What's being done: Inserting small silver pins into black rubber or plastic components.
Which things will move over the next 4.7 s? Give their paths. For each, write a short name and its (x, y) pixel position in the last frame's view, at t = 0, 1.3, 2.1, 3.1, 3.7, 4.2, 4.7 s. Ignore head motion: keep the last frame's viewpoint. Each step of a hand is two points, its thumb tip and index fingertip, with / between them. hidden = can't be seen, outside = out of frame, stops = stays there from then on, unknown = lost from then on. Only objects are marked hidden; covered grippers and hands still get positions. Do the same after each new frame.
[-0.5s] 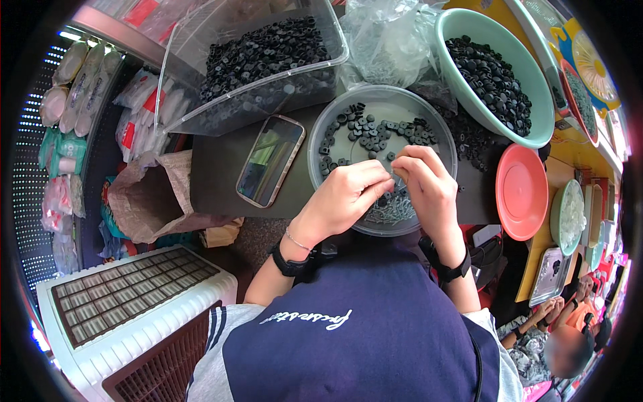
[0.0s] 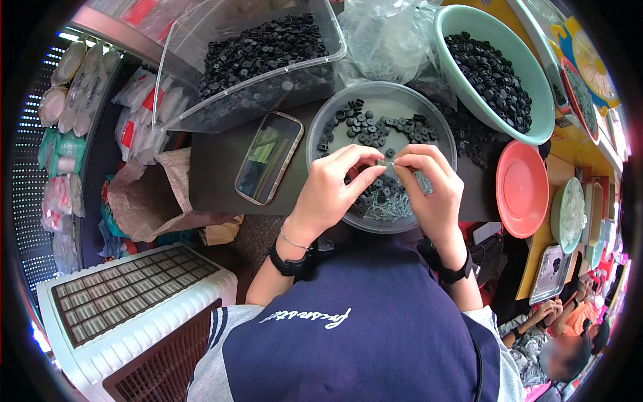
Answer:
left hand: (378, 168)/(376, 163) (382, 168)/(379, 160) (380, 182)/(379, 178) (384, 171)/(375, 183) (378, 171)/(373, 179) (378, 173)/(370, 173) (374, 175)/(375, 167)
right hand: (396, 170)/(399, 161) (392, 180)/(396, 171) (400, 175)/(403, 166) (399, 173)/(401, 162) (399, 174)/(396, 163) (396, 182)/(390, 162) (396, 184)/(390, 163)

